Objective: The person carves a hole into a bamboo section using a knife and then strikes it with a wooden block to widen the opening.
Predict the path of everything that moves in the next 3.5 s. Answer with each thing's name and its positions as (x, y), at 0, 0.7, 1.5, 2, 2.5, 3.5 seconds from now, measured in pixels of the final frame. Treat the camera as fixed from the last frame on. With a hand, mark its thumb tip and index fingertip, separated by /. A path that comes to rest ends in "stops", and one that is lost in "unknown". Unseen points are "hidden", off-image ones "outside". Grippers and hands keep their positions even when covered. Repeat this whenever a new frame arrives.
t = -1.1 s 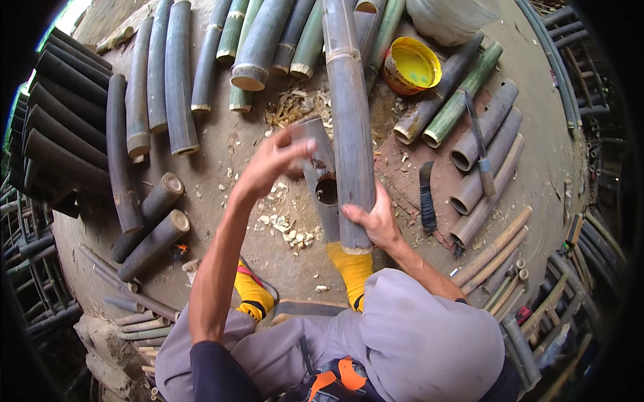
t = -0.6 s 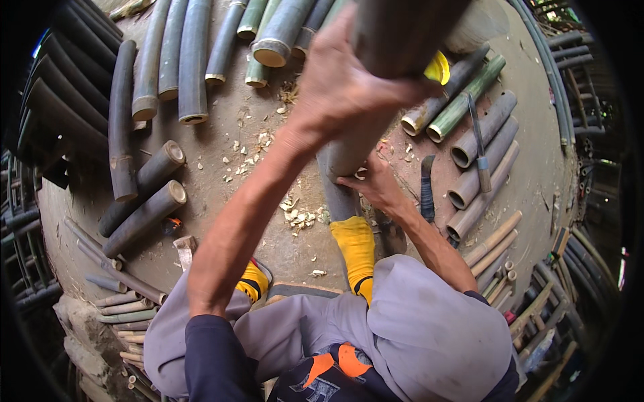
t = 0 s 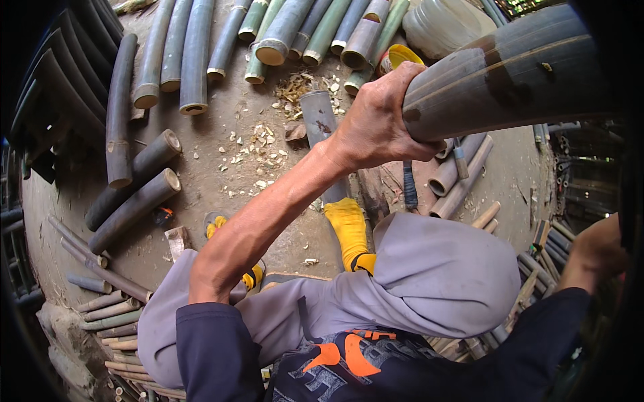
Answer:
long gray bamboo tube: (513, 78) (503, 74) (472, 125) (228, 110) (249, 93) (249, 93)
curved knife with black wrapped handle: (409, 181) (409, 181) (406, 177) (405, 175) (426, 85) (345, 141)
left hand: (435, 150)/(434, 78) (421, 167)/(421, 72) (418, 170)/(412, 118) (246, 148)/(229, 145) (253, 150)/(232, 139) (338, 152)/(345, 148)
right hand: (564, 126)/(571, 106) (602, 157)/(580, 133) (467, 105)/(455, 82) (399, 194)/(410, 177) (420, 81)/(421, 86) (365, 144)/(362, 136)

